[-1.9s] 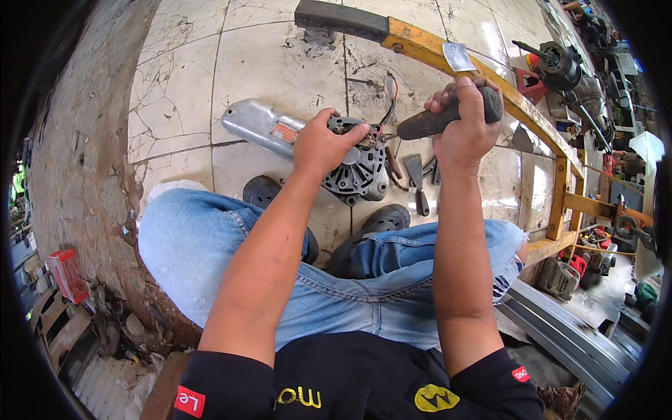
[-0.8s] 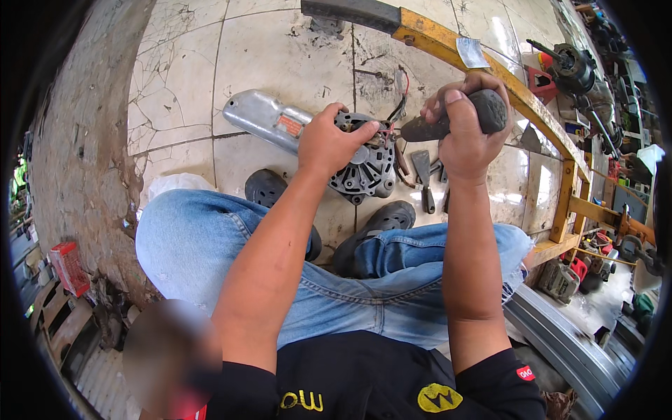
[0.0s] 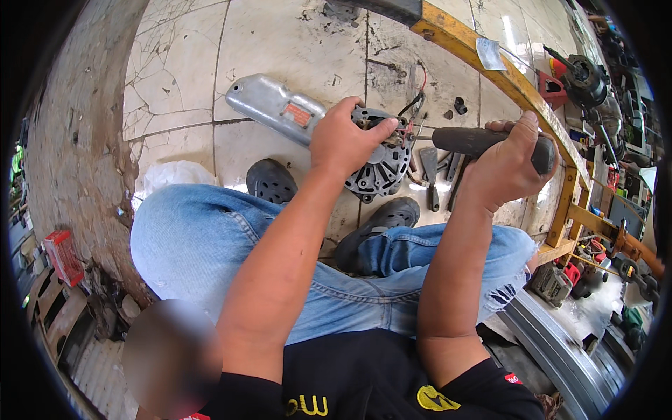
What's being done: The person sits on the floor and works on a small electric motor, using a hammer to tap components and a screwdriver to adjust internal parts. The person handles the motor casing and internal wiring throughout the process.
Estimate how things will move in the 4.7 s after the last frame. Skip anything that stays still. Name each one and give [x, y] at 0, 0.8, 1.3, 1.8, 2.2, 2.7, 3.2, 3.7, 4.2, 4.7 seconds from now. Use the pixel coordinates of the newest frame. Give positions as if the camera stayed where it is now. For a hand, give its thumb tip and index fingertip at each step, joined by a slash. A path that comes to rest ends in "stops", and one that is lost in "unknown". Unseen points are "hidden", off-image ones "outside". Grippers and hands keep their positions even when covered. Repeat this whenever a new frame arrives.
large black-handled screwdriver: [483, 144] [478, 139] [471, 133] [479, 146] [496, 122] [441, 150] [437, 154] [448, 149] [449, 158] [449, 158]
metal scraper with dark handle: [432, 176] [432, 176] [432, 176] [432, 176] [432, 176] [432, 176] [432, 176] [432, 176] [431, 177] [469, 144]
left hand: [394, 125]/[355, 108] [395, 124]/[356, 109] [395, 125]/[356, 105] [396, 125]/[357, 108] [388, 122]/[349, 105] [380, 126]/[344, 111] [376, 126]/[347, 114] [378, 124]/[348, 114] [380, 126]/[342, 110] [383, 121]/[345, 105]
right hand: [530, 112]/[536, 127] [506, 113]/[526, 113] [475, 131]/[487, 112] [509, 112]/[516, 119] [515, 95]/[523, 101] [430, 150]/[447, 143] [438, 177]/[444, 175] [442, 168]/[444, 167] [424, 179]/[432, 175] [447, 127]/[451, 125]

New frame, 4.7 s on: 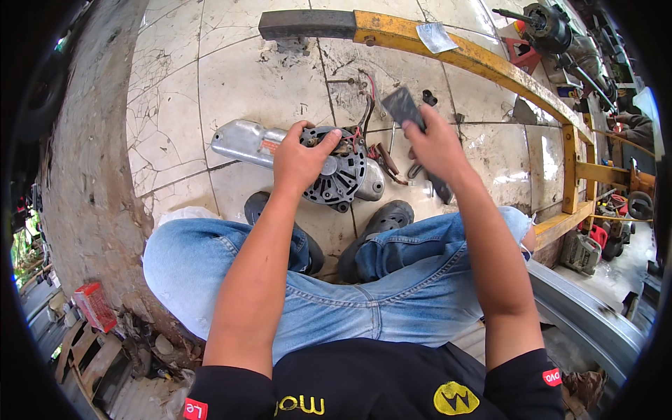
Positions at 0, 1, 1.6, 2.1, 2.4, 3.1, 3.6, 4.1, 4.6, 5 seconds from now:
metal scraper with dark handle: [417, 131] [378, 149] [375, 147] [375, 147] [376, 146] [375, 148] [376, 148] [378, 149] [397, 192] [389, 195]
right hand: [404, 122]/[412, 118] [370, 153]/[383, 138] [368, 155]/[379, 143] [367, 156]/[378, 142] [368, 157]/[379, 145] [368, 155]/[380, 141] [369, 155]/[381, 140] [369, 153]/[381, 138] [383, 155]/[388, 145] [372, 156]/[381, 153]

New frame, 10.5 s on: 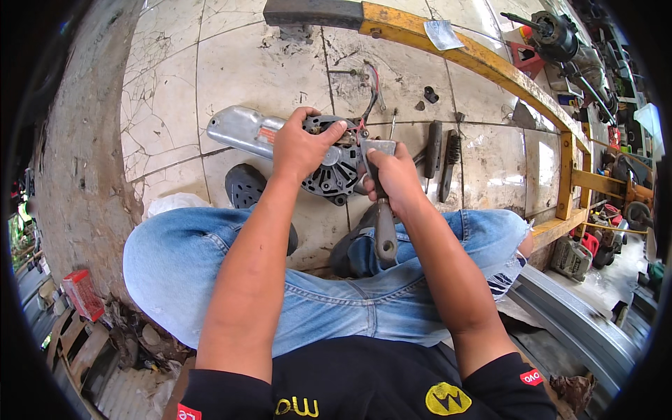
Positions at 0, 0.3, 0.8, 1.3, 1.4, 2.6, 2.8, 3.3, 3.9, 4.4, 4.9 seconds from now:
round vented metal motor with wires: [334, 160] [335, 158] [334, 159] [329, 158] [327, 158] [321, 154] [321, 154] [326, 154] [339, 158] stops
metal scraper with dark handle: [382, 194] [382, 192] [381, 193] [373, 196] [370, 201] [393, 190] [387, 189] [393, 188] [404, 193] [395, 206] [382, 206]
left hand: [346, 126]/[317, 119] [346, 126]/[317, 119] [344, 126]/[315, 118] [339, 126]/[315, 120] [338, 126]/[314, 120] [293, 100]/[307, 115] [283, 104]/[291, 115] [322, 134]/[289, 111] [356, 127]/[324, 107] [340, 117]/[317, 109] [341, 122]/[319, 112]
right hand: [371, 152]/[379, 151] [372, 151]/[379, 150] [369, 154]/[377, 152] [365, 156]/[373, 154] [365, 157]/[373, 155] [377, 155]/[387, 143] [375, 152]/[384, 142] [382, 154]/[391, 140] [386, 157]/[400, 146] [377, 164]/[380, 168] [373, 164]/[380, 163]

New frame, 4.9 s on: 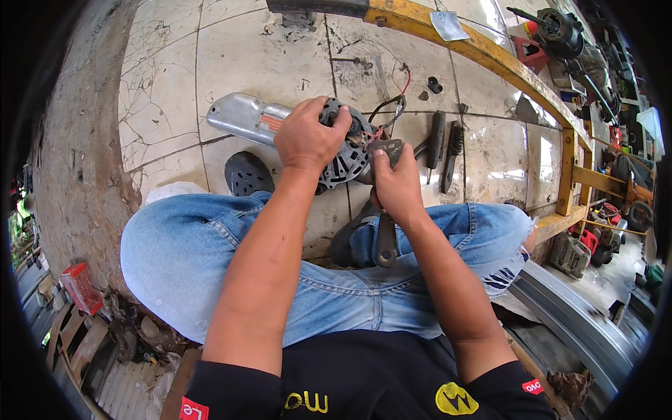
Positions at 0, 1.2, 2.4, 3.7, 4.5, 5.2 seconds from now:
metal scraper with dark handle: [385, 195] [373, 195] [386, 195] [386, 175] [384, 177] [389, 187]
left hand: [345, 110]/[322, 100] [337, 108]/[313, 101] [336, 108]/[311, 101] [330, 105]/[312, 99] stops

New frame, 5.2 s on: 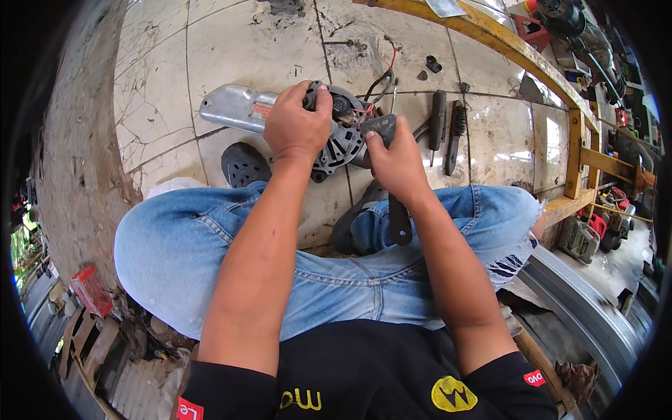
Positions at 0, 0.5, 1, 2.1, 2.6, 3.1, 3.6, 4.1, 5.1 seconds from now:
metal scraper with dark handle: [388, 171] [394, 180] [386, 178] [389, 182] [385, 182] [384, 182] [384, 188] [384, 186] [402, 137]
right hand: [372, 134]/[383, 127] [372, 135]/[376, 136] [371, 131]/[376, 132] [371, 135]/[378, 134] [371, 133]/[378, 133] [370, 134]/[378, 134] [370, 138]/[379, 138] [370, 138]/[378, 138] [392, 103]/[388, 105]

